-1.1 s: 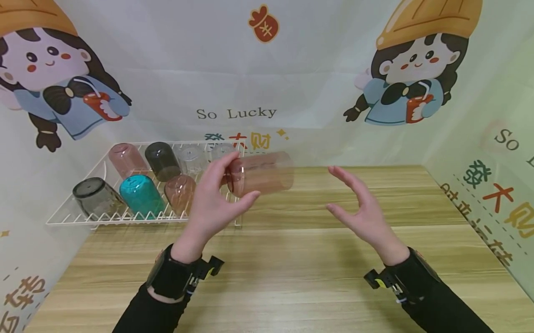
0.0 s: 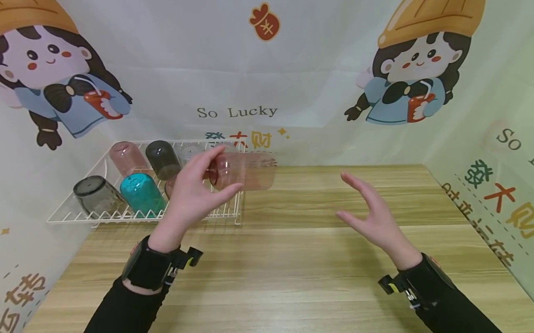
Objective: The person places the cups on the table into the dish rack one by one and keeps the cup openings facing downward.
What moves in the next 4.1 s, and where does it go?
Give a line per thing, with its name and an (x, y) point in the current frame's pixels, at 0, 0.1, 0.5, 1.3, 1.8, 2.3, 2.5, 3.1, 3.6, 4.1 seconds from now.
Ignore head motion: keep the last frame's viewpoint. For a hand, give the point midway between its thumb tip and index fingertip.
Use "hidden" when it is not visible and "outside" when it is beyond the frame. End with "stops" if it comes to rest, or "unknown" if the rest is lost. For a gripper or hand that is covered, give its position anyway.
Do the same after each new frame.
translucent pink cup: (243, 171) (240, 173) (232, 177) (218, 179) (209, 180) (212, 179) (214, 181) (219, 185) (222, 188) (223, 191)
left hand: (230, 167) (229, 168) (223, 171) (211, 171) (205, 171) (211, 173) (213, 173) (219, 176) (221, 179) (223, 182)
right hand: (329, 192) (329, 192) (332, 197) (335, 205) (337, 205) (336, 206) (336, 207) (335, 209) stops

